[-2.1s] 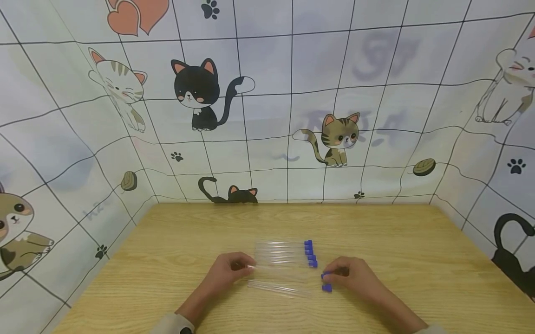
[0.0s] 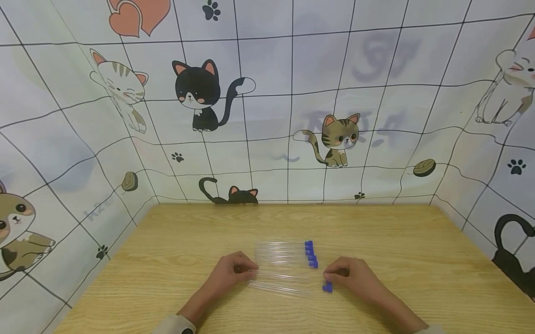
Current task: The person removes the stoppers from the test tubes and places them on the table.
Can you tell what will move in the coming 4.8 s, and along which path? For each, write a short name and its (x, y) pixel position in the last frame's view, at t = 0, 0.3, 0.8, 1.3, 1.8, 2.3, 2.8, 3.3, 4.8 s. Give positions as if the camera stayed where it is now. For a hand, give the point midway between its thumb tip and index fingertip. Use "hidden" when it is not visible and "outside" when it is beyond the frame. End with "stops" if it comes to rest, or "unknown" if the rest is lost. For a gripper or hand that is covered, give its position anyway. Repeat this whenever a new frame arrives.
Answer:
left hand: (260, 272) (260, 272) (259, 264) (255, 257) (259, 260) (260, 262) (260, 258) (260, 253) (263, 260)
right hand: (328, 276) (327, 276) (329, 268) (325, 258) (322, 264) (321, 269) (321, 267) (323, 259) (321, 259)

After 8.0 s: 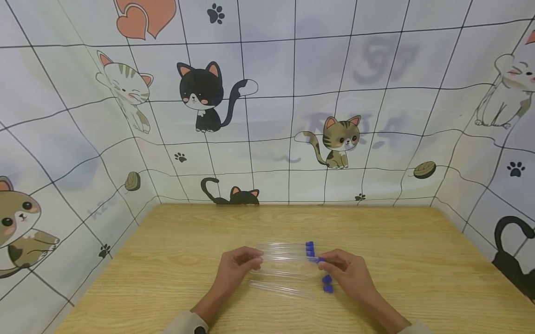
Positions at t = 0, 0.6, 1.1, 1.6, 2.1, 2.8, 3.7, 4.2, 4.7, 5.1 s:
blue stopper: (319, 260) (322, 257) (320, 258) (340, 246) (327, 257) (322, 264) (320, 268) (322, 269) (329, 272) (329, 272)
right hand: (323, 263) (324, 260) (323, 261) (339, 249) (330, 257) (326, 264) (324, 267) (323, 268) (326, 263) (324, 259)

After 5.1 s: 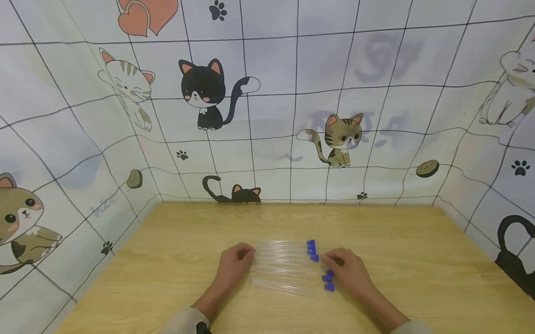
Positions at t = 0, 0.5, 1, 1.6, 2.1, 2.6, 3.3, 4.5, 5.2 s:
blue stopper: (315, 258) (315, 258) (320, 250) (322, 246) (321, 248) (323, 248) (325, 246) (319, 257) (323, 254)
left hand: (258, 254) (260, 254) (265, 251) (265, 247) (267, 248) (269, 251) stops
right hand: (325, 258) (323, 257) (327, 253) (328, 245) (325, 250) (326, 249) (327, 248) (323, 258) (327, 257)

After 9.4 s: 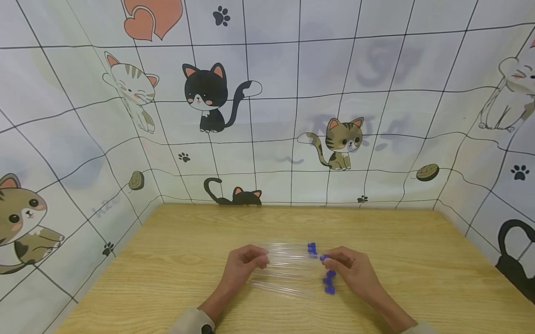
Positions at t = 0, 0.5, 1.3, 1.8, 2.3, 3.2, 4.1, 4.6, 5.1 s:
clear test tube: (293, 256) (293, 255) (292, 255) (291, 254) (262, 229) (283, 253) (284, 259) stops
blue stopper: (324, 258) (325, 255) (323, 257) (323, 254) (353, 238) (328, 255) (324, 263) stops
left hand: (270, 256) (271, 258) (268, 256) (267, 255) (244, 240) (259, 251) (261, 253) (263, 256) (264, 259)
right hand: (328, 259) (329, 256) (327, 259) (327, 254) (352, 239) (331, 254) (328, 263) stops

